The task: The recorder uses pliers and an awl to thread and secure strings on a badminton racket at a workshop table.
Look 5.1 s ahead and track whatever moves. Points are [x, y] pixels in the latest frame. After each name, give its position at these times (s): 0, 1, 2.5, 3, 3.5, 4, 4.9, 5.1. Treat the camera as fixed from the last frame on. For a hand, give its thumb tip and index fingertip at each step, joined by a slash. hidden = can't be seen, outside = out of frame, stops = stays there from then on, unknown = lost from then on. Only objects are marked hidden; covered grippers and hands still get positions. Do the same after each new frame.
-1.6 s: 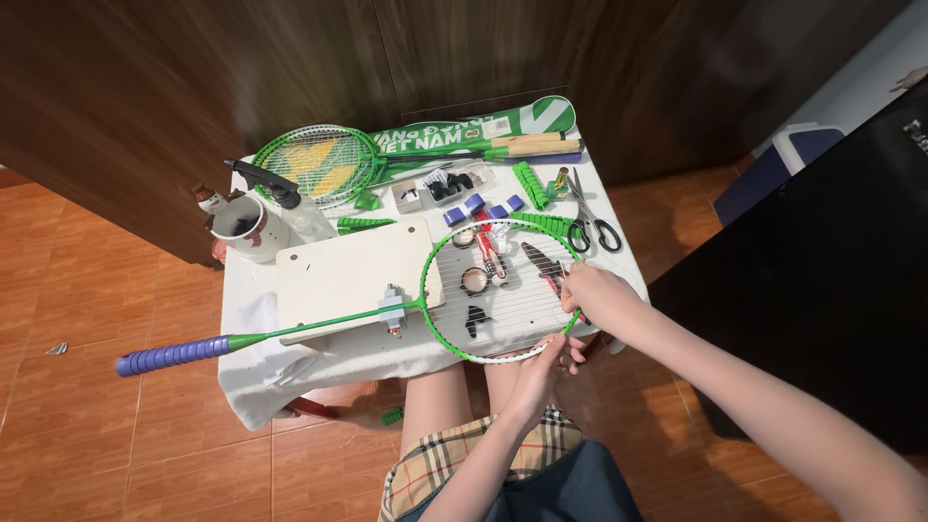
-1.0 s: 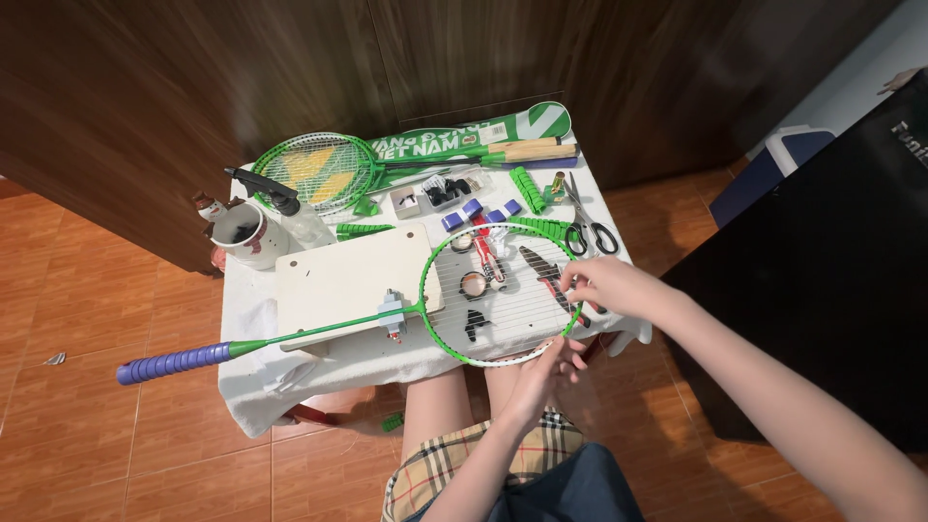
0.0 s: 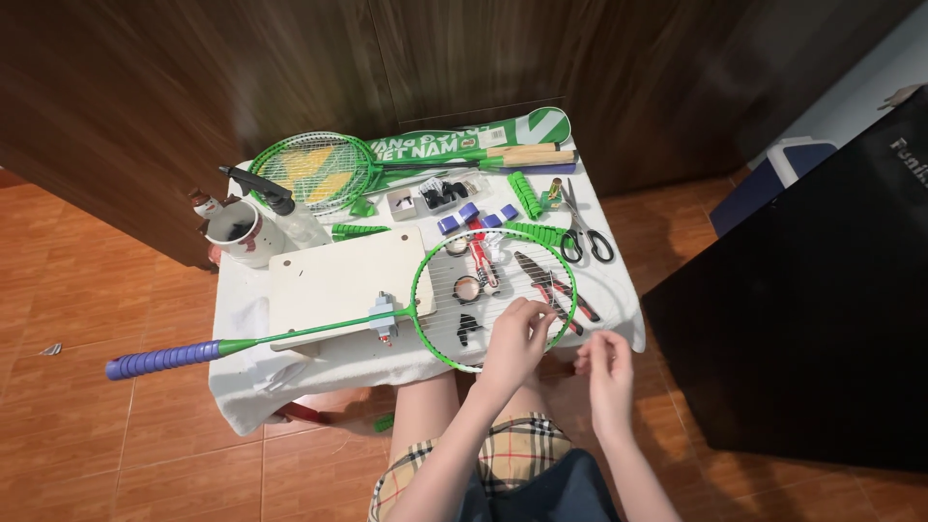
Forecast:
thin white racket string: [571, 331] [578, 329] [566, 315] [561, 310] [564, 300] stops
right hand: [593, 340]/[588, 335] [595, 337]/[585, 332] [570, 321]/[573, 316] [568, 321]/[569, 314] [575, 311]/[574, 307] [574, 304]/[581, 299] [575, 302]/[579, 292] [574, 303]/[580, 290]

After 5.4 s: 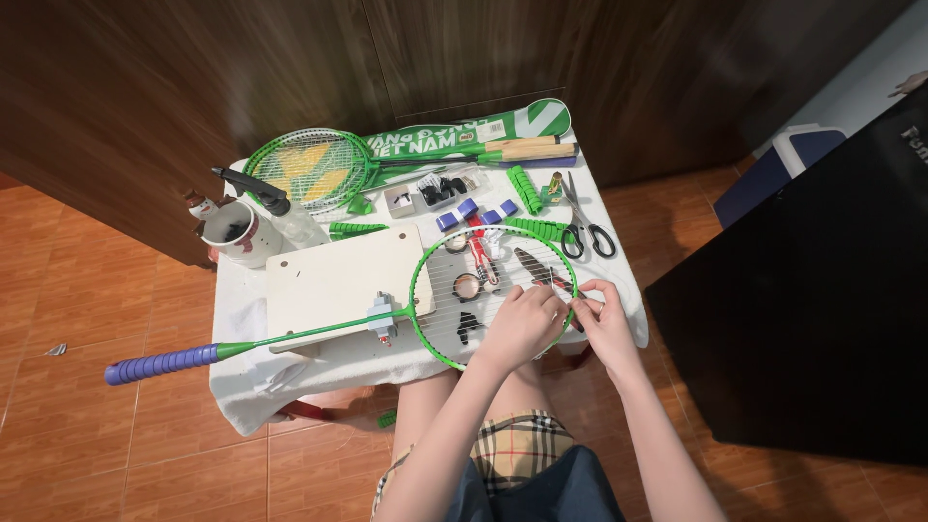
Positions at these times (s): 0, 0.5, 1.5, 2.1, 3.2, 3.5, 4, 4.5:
thin white racket string: [567, 303] [564, 307] [566, 305] [566, 307] [570, 307] [572, 308] [573, 334] [585, 335]
left hand: [563, 317]/[556, 314] [556, 322]/[554, 316] [558, 326]/[556, 319] [561, 327]/[558, 320] [562, 321]/[557, 317] [566, 322]/[564, 316] [559, 355]/[557, 314] [549, 351]/[544, 311]
right hand: [574, 302]/[580, 290] [572, 304]/[577, 289] [574, 305]/[576, 288] [573, 304]/[576, 288] [577, 306]/[577, 289] [577, 306]/[575, 288] [573, 332]/[568, 325] [607, 333]/[603, 328]

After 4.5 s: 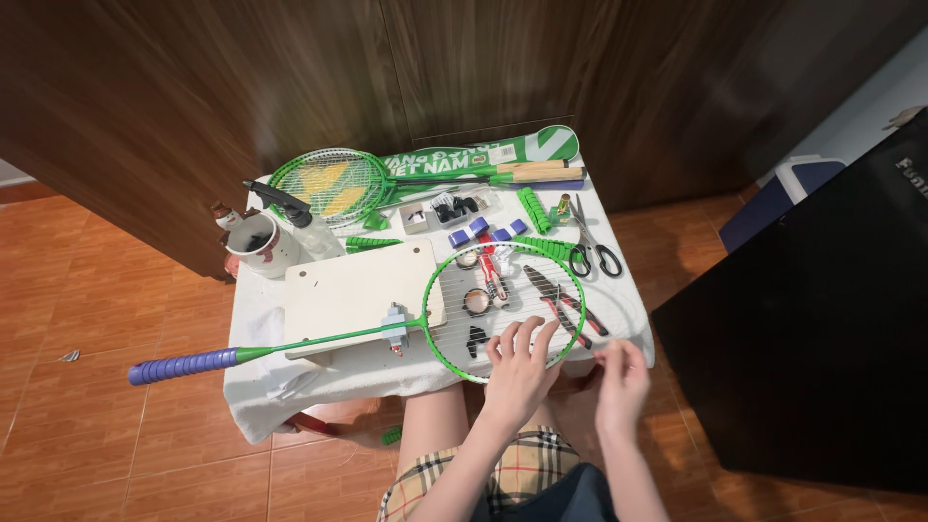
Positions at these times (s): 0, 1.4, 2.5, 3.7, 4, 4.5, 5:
thin white racket string: [592, 348] [614, 346] [757, 426] [745, 391] [661, 293] [592, 329] [746, 416]
left hand: [557, 361]/[553, 321] [501, 331]/[471, 293] [431, 280]/[423, 297] stops
right hand: [613, 346]/[609, 342] [667, 348]/[672, 351] [776, 412]/[781, 397] [814, 440]/[847, 438] [651, 343]/[681, 309] [591, 331]/[588, 327] [905, 492]/[897, 491]

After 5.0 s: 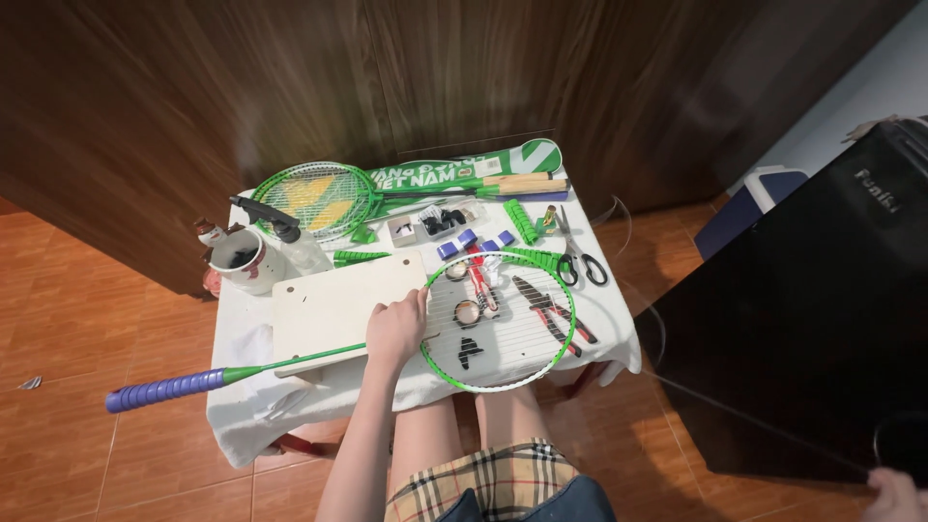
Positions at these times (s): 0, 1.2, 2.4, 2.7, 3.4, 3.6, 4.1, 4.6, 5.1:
thin white racket string: [732, 412] [723, 387] [672, 366] [688, 403] [580, 341] [651, 359] [652, 345] [581, 338] [694, 382]
right hand: [883, 478]/[875, 478] [862, 434]/[851, 431] [738, 402]/[738, 398] [788, 427]/[813, 431] [585, 347]/[578, 341] [723, 385]/[712, 377] [727, 371]/[752, 361] [589, 347]/[582, 340] [801, 418]/[800, 420]

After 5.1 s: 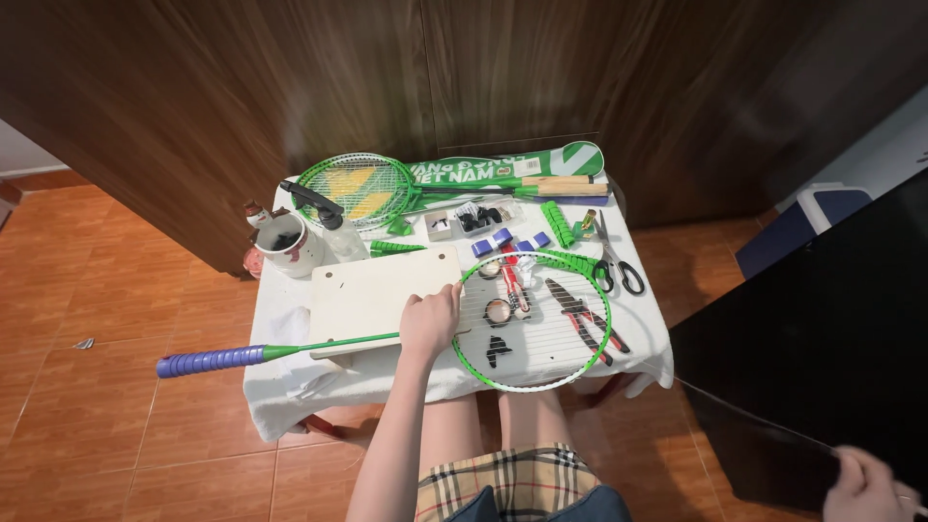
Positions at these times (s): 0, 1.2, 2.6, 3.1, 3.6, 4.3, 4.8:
thin white racket string: [732, 406] [727, 420] [615, 344] [621, 374] [648, 360] [610, 317] [613, 326]
left hand: [457, 287]/[450, 305] [454, 285]/[445, 304] [456, 285]/[447, 301] [455, 284]/[446, 301] [456, 281]/[446, 295] [615, 348]/[626, 350] [656, 401]/[647, 398]
right hand: [850, 455]/[848, 457] [871, 470]/[909, 472] [616, 353]/[616, 359] [646, 324]/[643, 351] [683, 350]/[661, 361] [597, 280]/[586, 290] [596, 279]/[581, 282]

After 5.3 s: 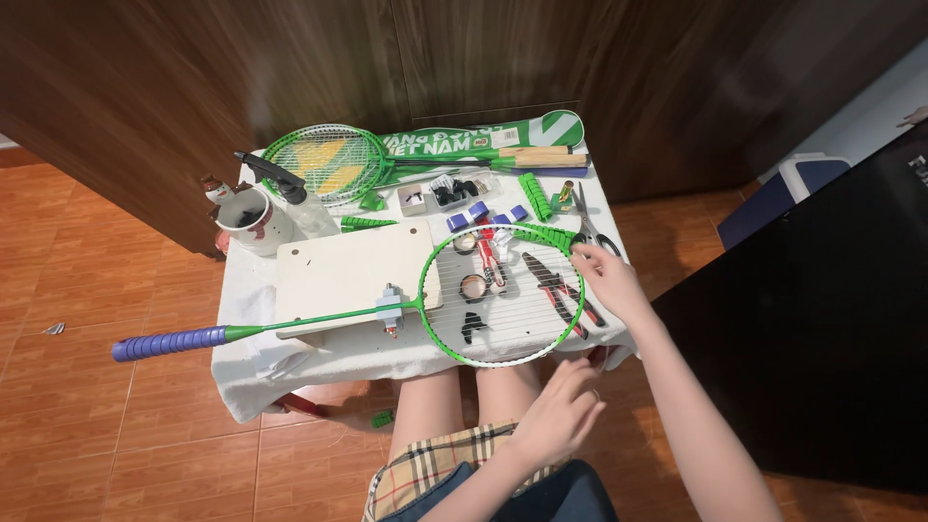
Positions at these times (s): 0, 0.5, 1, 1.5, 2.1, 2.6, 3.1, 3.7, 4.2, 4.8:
thin white racket string: [587, 312] [585, 362] [576, 335] [574, 332] [575, 327] [575, 329] [574, 326] [574, 325] [572, 321] [570, 318]
left hand: [603, 409]/[590, 405] [538, 384]/[547, 379] [546, 402]/[553, 392] [541, 361]/[565, 354] [509, 309]/[569, 307] [506, 313]/[568, 315] [503, 314]/[565, 317] [506, 315]/[566, 319] [504, 306]/[567, 309] [501, 312]/[567, 317]
right hand: [576, 260]/[580, 258] [610, 329]/[609, 326] [581, 336]/[584, 329] [581, 335]/[583, 327] [580, 336]/[583, 328] [583, 335]/[584, 327] [583, 333]/[584, 326] [584, 332]/[583, 325] [575, 331]/[584, 320] [574, 326]/[578, 316]

